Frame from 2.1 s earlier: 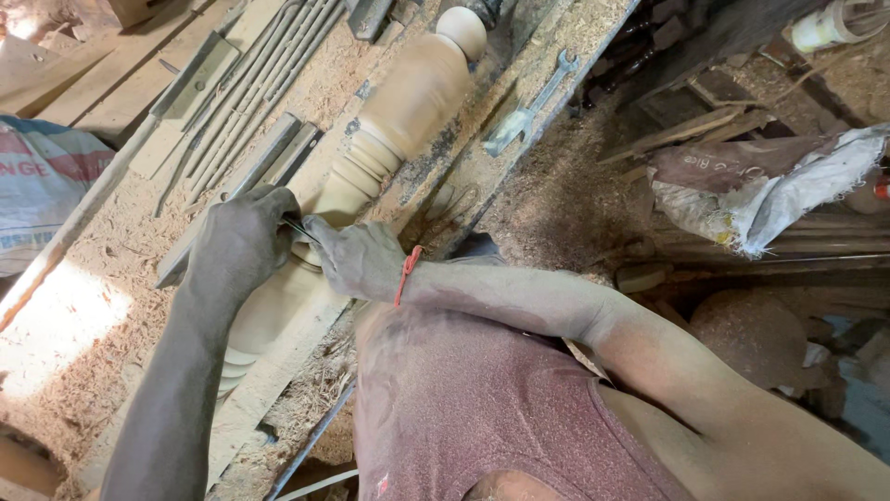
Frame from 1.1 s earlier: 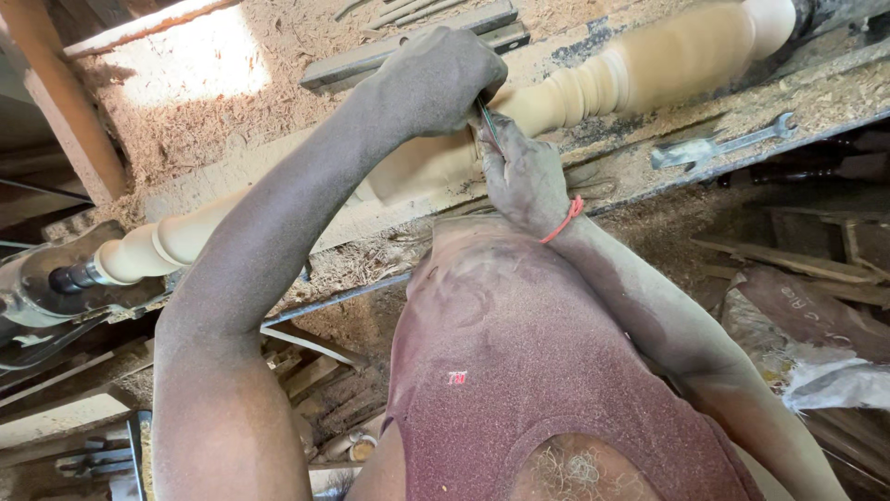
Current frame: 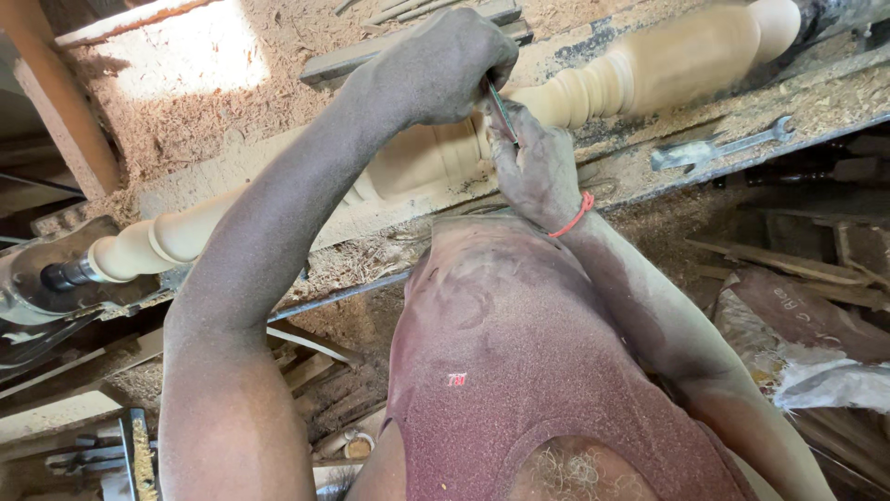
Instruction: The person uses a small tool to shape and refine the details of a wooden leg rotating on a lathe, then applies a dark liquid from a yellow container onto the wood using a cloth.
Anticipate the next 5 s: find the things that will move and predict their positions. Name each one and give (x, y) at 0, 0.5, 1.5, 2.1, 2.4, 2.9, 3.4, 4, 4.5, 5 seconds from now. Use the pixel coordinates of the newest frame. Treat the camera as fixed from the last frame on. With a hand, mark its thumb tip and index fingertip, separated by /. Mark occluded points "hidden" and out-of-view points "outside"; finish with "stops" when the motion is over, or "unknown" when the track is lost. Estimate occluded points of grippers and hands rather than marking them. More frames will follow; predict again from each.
folded strip of sandpaper: (501, 111) (493, 117) (492, 126) (491, 131) (492, 131) (492, 134) (489, 135) (492, 132) (539, 124) (553, 102)
left hand: (476, 95)/(482, 83) (478, 100)/(483, 88) (463, 107)/(476, 99) (462, 111)/(476, 100) (464, 115)/(480, 107) (464, 117)/(477, 107) (463, 108)/(472, 106) (455, 110)/(471, 102) (509, 101)/(528, 96) (528, 119)/(545, 95)
right hand: (495, 134)/(494, 106) (488, 136)/(490, 113) (487, 144)/(485, 116) (487, 148)/(484, 123) (487, 149)/(482, 125) (489, 151)/(484, 128) (490, 155)/(485, 130) (491, 152)/(485, 127) (536, 146)/(539, 120) (549, 142)/(557, 107)

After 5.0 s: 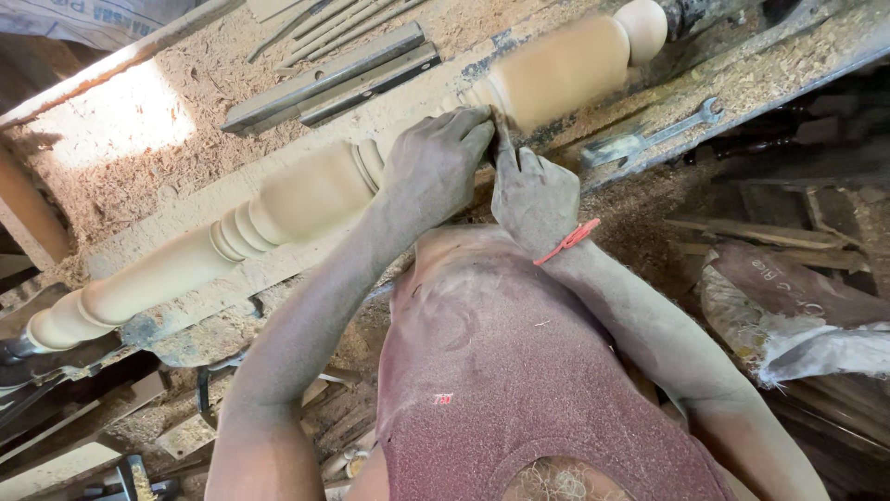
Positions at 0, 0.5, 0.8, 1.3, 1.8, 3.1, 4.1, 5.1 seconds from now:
folded strip of sandpaper: (498, 131) (493, 127) (495, 122) (497, 119) (496, 122) (495, 121) (494, 113) (477, 167)
left hand: (476, 152)/(488, 128) (474, 157)/(484, 121) (479, 151)/(486, 116) (479, 153)/(484, 118) (477, 150)/(482, 118) (477, 157)/(482, 118) (470, 146)/(484, 112) (474, 188)/(473, 158)
right hand: (502, 167)/(504, 134) (496, 171)/(504, 114) (494, 172)/(505, 104) (499, 173)/(501, 105) (499, 169)/(503, 109) (489, 166)/(504, 102) (488, 156)/(502, 105) (500, 203)/(493, 162)

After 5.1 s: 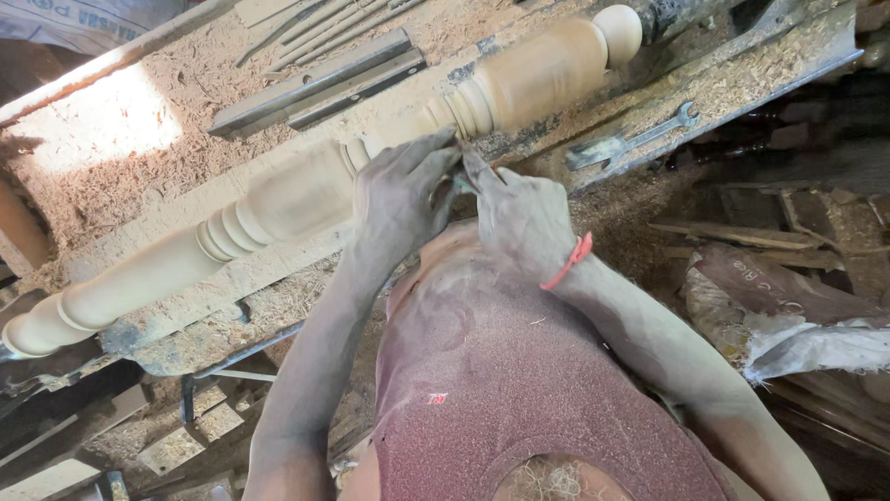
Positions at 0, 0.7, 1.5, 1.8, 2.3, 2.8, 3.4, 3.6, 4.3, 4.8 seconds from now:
folded strip of sandpaper: (460, 161) (470, 234) (484, 129) (475, 121) (477, 119) (475, 123) (471, 119) (469, 123) (464, 144) (464, 127)
left hand: (458, 182)/(456, 152) (464, 234)/(450, 203) (476, 129)/(472, 111) (458, 110)/(464, 99) (450, 113)/(465, 97) (448, 122)/(463, 98) (446, 112)/(453, 101) (450, 118)/(453, 109) (451, 138)/(454, 127) (447, 118)/(456, 106)
right hand: (484, 197)/(476, 158) (481, 256)/(489, 238) (491, 156)/(497, 130) (481, 148)/(489, 118) (479, 145)/(486, 117) (479, 146)/(485, 120) (477, 145)/(482, 116) (477, 153)/(484, 118) (483, 170)/(487, 156) (477, 156)/(477, 131)

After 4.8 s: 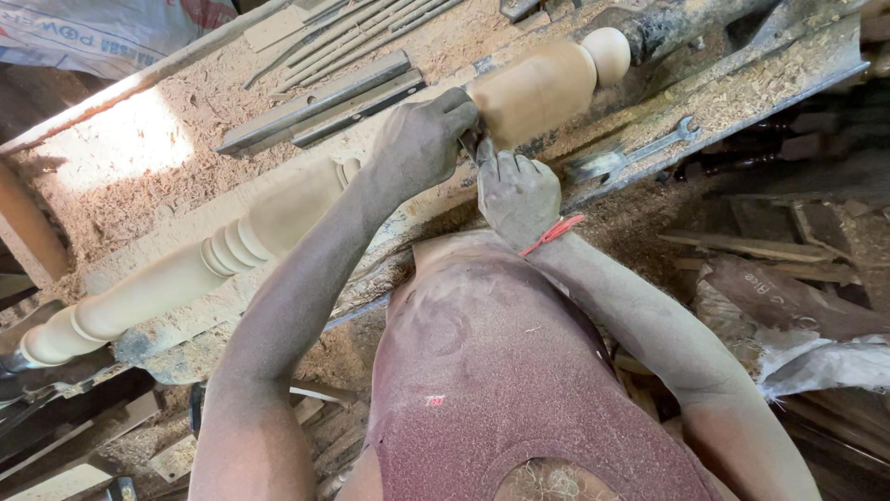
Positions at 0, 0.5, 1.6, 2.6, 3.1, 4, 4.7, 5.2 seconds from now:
folded strip of sandpaper: (474, 145) (481, 138) (474, 139) (503, 270) (511, 268) (524, 264) (513, 251) (511, 204)
left hand: (457, 137)/(466, 125) (466, 133)/(471, 131) (450, 136)/(457, 134) (480, 261)/(471, 256) (505, 271)/(488, 254) (514, 265)/(502, 252) (501, 248)/(498, 239) (495, 211)/(501, 183)
right hand: (487, 173)/(487, 149) (481, 171)/(489, 162) (475, 173)/(481, 150) (513, 288)/(509, 267) (529, 284)/(522, 264) (536, 282)/(519, 252) (541, 274)/(519, 237) (525, 233)/(520, 192)

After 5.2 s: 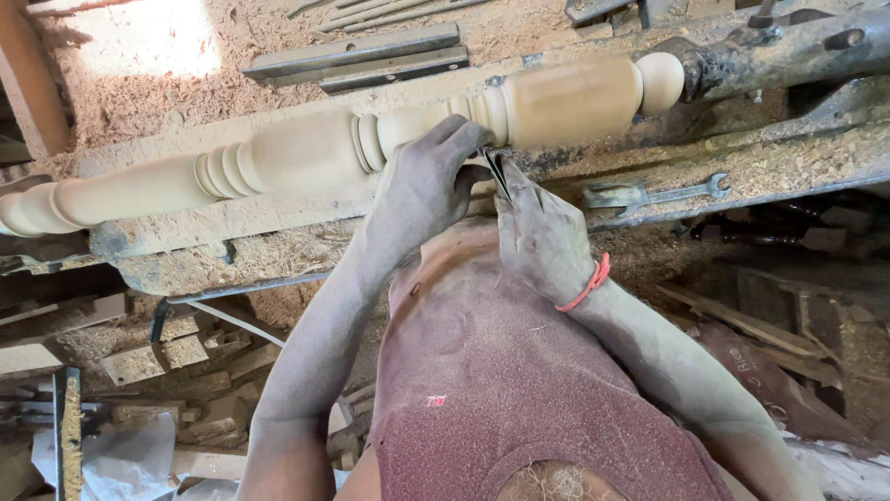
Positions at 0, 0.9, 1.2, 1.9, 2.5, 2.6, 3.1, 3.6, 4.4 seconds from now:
folded strip of sandpaper: (494, 168) (532, 111) (526, 107) (528, 92) (521, 92) (520, 94) (509, 85) stops
left hand: (475, 172)/(487, 141) (509, 90)/(509, 78) (500, 86)/(510, 72) (508, 89)/(527, 62) (509, 75)/(523, 59) (509, 75)/(522, 60) (519, 58)/(517, 58) (504, 62)/(520, 54) (500, 61)/(515, 56)
right hand: (501, 205)/(506, 160) (525, 133)/(544, 117) (523, 124)/(534, 122) (524, 114)/(534, 102) (524, 120)/(536, 101) (524, 122)/(536, 102) (511, 117)/(527, 97) stops

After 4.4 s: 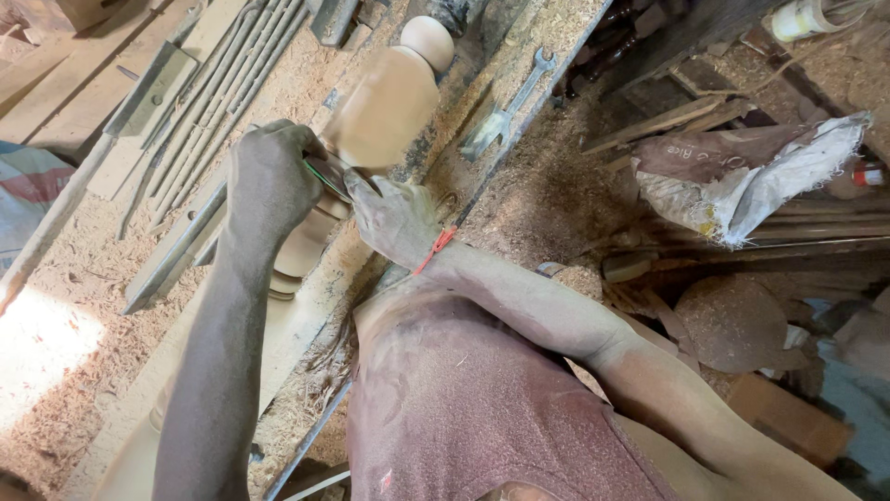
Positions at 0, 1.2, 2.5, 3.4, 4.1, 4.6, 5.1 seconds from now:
folded strip of sandpaper: (328, 177) (352, 169) (341, 172) (345, 180) (338, 171) (341, 183) (341, 187)
left hand: (311, 168)/(318, 157) (323, 157)/(320, 145) (318, 165)/(323, 152) (320, 176)/(324, 161) (317, 170)/(320, 159) (323, 179)/(326, 175) (324, 200)/(338, 176)
right hand: (355, 204)/(350, 176) (353, 183)/(348, 170) (353, 186)/(352, 167) (356, 192)/(356, 175) (350, 185)/(353, 171) (363, 194)/(369, 187) (361, 201)/(351, 181)

